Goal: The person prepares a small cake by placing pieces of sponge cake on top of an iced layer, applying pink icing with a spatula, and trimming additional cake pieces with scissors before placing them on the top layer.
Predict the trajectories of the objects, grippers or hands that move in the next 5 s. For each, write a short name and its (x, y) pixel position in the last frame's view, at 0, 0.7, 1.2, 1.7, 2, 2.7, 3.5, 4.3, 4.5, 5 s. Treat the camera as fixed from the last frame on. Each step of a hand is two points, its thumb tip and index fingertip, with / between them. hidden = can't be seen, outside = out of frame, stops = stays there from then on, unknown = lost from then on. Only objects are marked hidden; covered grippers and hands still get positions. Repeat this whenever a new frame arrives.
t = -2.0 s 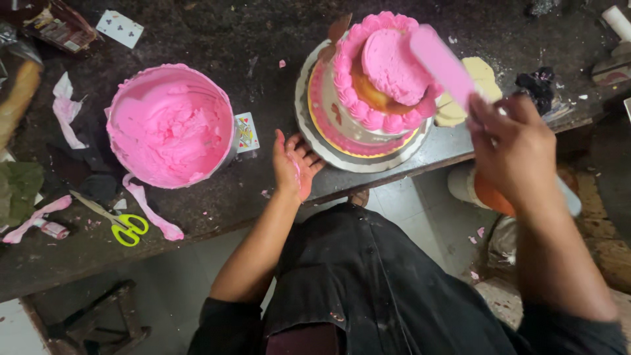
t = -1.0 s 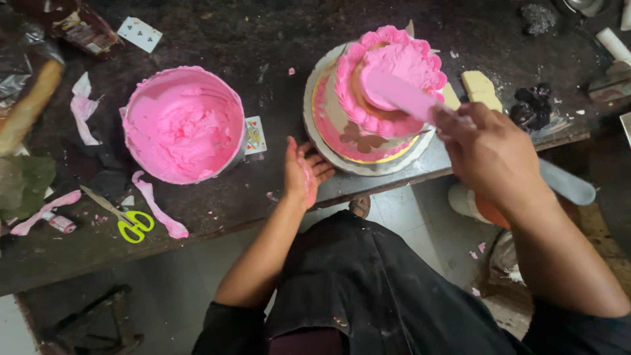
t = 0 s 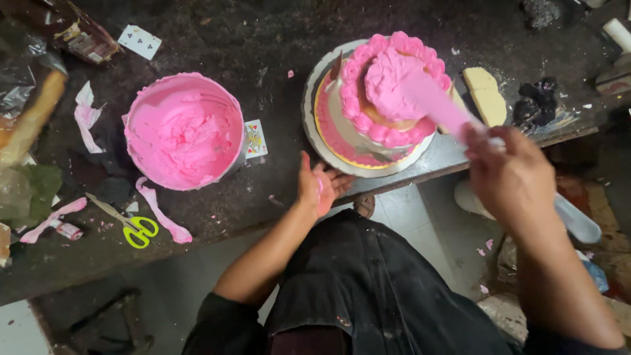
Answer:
icing spatula: (478, 136) (473, 131) (466, 127) (488, 116) (515, 109) (182, 162) hidden hidden hidden hidden
tiered pink cake on turntable: (381, 99) (381, 105) (385, 97) (385, 97) (387, 100) (349, 104) stops
half-round sponge cake piece: (490, 106) (490, 106) (490, 106) (490, 106) (490, 106) (490, 106) (524, 114) outside outside outside
half-round sponge cake piece: (456, 104) (456, 104) (456, 104) (456, 104) (456, 104) (456, 104) (456, 104) outside outside outside
left hand: (299, 152)/(332, 153) (295, 152)/(333, 153) (293, 150)/(328, 148) (297, 147)/(329, 148) (293, 148)/(324, 150) (177, 219)/(214, 222) (363, 201)/(361, 207) (466, 115)/(451, 106) (490, 93)/(476, 77) outside
right hand: (469, 156)/(463, 135) (464, 148)/(460, 121) (455, 151)/(447, 127) (476, 141)/(467, 119) (494, 128)/(487, 101) (183, 201)/(183, 191) (491, 146)/(512, 117) unknown

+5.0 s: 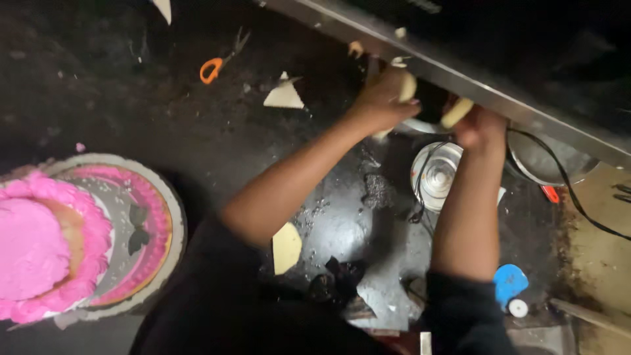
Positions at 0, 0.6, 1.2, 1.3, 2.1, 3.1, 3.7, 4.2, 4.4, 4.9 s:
half-round sponge cake piece: (456, 112) (440, 191) (368, 186) (350, 197) (108, 306) (57, 242) (45, 255) (68, 248) stops
half-round sponge cake piece: (404, 89) (352, 145) (312, 188) (286, 235) outside (22, 230) (19, 230) (52, 222) stops
left hand: (399, 112)/(399, 77) (450, 53)/(444, 49) (326, 171)/(329, 165) (302, 212)/(303, 202) (40, 304)/(43, 260) (30, 264)/(47, 224) outside/(24, 249) outside (76, 331)/(61, 314) (80, 311)/(90, 289)
right hand: (473, 84)/(464, 82) (436, 195)/(435, 162) (374, 179)/(382, 172) (358, 186)/(365, 179) (130, 296)/(125, 261) (51, 283)/(52, 248) (28, 273)/(10, 244) (304, 268)/(304, 254) (286, 274)/(282, 255) (62, 294)/(11, 287)

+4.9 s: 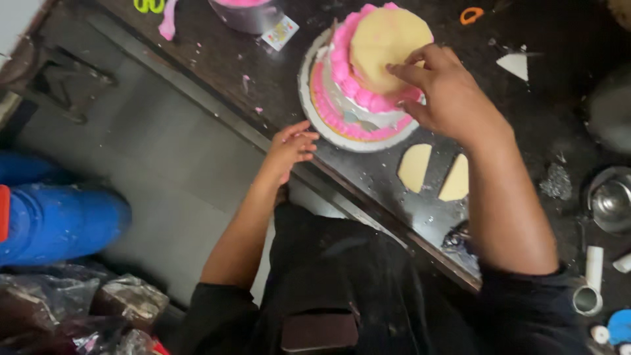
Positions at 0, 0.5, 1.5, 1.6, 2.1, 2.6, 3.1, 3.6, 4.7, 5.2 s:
tiered pink cake on turntable: (370, 77) (370, 77) (370, 77) (370, 77) (370, 77) (358, 81) (357, 84) (359, 84) (354, 88) (354, 88)
half-round sponge cake piece: (399, 59) (399, 59) (380, 60) (379, 56) (377, 68) (387, 69) stops
half-round sponge cake piece: (382, 35) (382, 35) (363, 29) (363, 27) (369, 30) (372, 36) (361, 33) (365, 36) (358, 54) (358, 54)
half-round sponge cake piece: (414, 168) (414, 168) (414, 168) (414, 168) (414, 168) (414, 168) (414, 168) (414, 168) (414, 168) (422, 178)
left hand: (305, 135)/(307, 124) (292, 124)/(304, 128) (353, 79)/(369, 45) (352, 77)/(372, 53) (351, 85)/(363, 55) (363, 89)/(372, 53) (376, 93)/(389, 79) (364, 96)/(373, 70) (424, 211)/(453, 194) (420, 195)/(417, 166)
right hand: (408, 98)/(400, 66) (374, 94)/(369, 53) (383, 86)/(376, 61) (385, 84)/(378, 59) (384, 81)/(380, 53) (481, 117)/(500, 102) (506, 157)/(524, 146) (443, 127)/(447, 108) (495, 190)/(508, 181) (449, 190)/(467, 174)

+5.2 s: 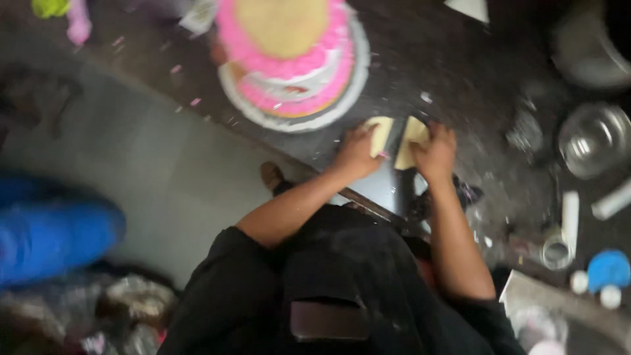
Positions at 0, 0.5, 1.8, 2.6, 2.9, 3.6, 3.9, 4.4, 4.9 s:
icing spatula: hidden hidden (120, 31) (247, 35) (242, 39) (288, 38) (222, 74) (260, 58) (225, 82)
tiered pink cake on turntable: (288, 54) (288, 54) (288, 54) (288, 54) (288, 54) (288, 54) (288, 54) (266, 50) (255, 38)
half-round sponge cake piece: (412, 142) (393, 123) stops
half-round sponge cake piece: (380, 135) (351, 123) stops
left hand: (381, 154)/(374, 123) (249, 128)/(258, 117) outside (169, 25)/outside (219, 53)/outside (206, 57)/outside outside/(205, 23) (178, 30)/(231, 67) (171, 29)/(223, 61)
right hand: (412, 145)/(429, 124) (321, 182)/(312, 166) (154, 52)/(156, 45) (285, 79)/(280, 49) (270, 84)/(266, 49) (305, 71)/(299, 37) (254, 108)/(250, 71) (278, 106)/(280, 75) (250, 112)/(254, 81)

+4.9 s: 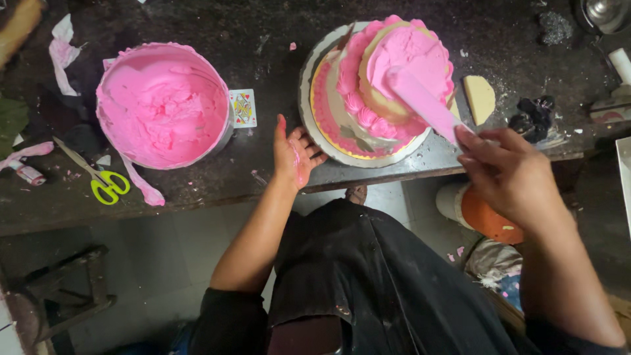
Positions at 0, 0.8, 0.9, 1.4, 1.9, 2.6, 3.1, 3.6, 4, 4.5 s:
icing spatula: (463, 138) (488, 118) (465, 132) (469, 130) (477, 123) (276, 110) (192, 102) (192, 102) hidden hidden
tiered pink cake on turntable: (380, 87) (378, 87) (380, 87) (384, 86) (386, 86) (392, 77) stops
half-round sponge cake piece: (479, 99) (479, 99) (479, 99) (479, 99) (479, 99) (479, 99) (479, 99) (482, 108) (606, 79) outside
half-round sponge cake piece: (454, 108) (454, 108) (454, 108) (454, 108) (454, 108) (454, 108) (454, 108) (454, 108) (467, 110) (478, 106)
left hand: (278, 117)/(315, 121) (280, 125)/(314, 128) (278, 124)/(313, 126) (280, 124)/(314, 123) (285, 120)/(318, 120) (281, 138)/(299, 136) (269, 163)/(279, 164) (473, 228)/(478, 204) (478, 113)/(455, 98) (479, 109)/(472, 97)
right hand: (468, 152)/(465, 124) (485, 144)/(485, 121) (473, 150)/(472, 127) (480, 145)/(478, 120) (487, 141)/(487, 115) (274, 130)/(268, 121) (253, 216)/(232, 191) (487, 112)/(509, 87) outside outside

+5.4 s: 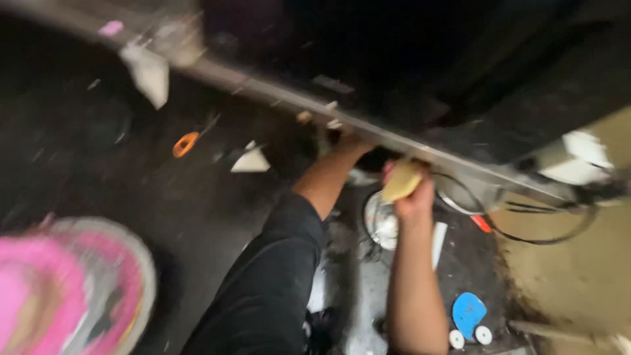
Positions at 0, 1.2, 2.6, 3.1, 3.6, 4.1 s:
half-round sponge cake piece: (402, 180) (234, 275) (217, 280) (208, 277) stops
half-round sponge cake piece: hidden (211, 275) (224, 296) stops
left hand: (377, 130)/(369, 115) (216, 295)/(192, 276) (210, 328)/(209, 297) outside outside outside
right hand: (419, 161)/(400, 156) (238, 281)/(241, 257) (227, 323)/(227, 319) outside outside outside

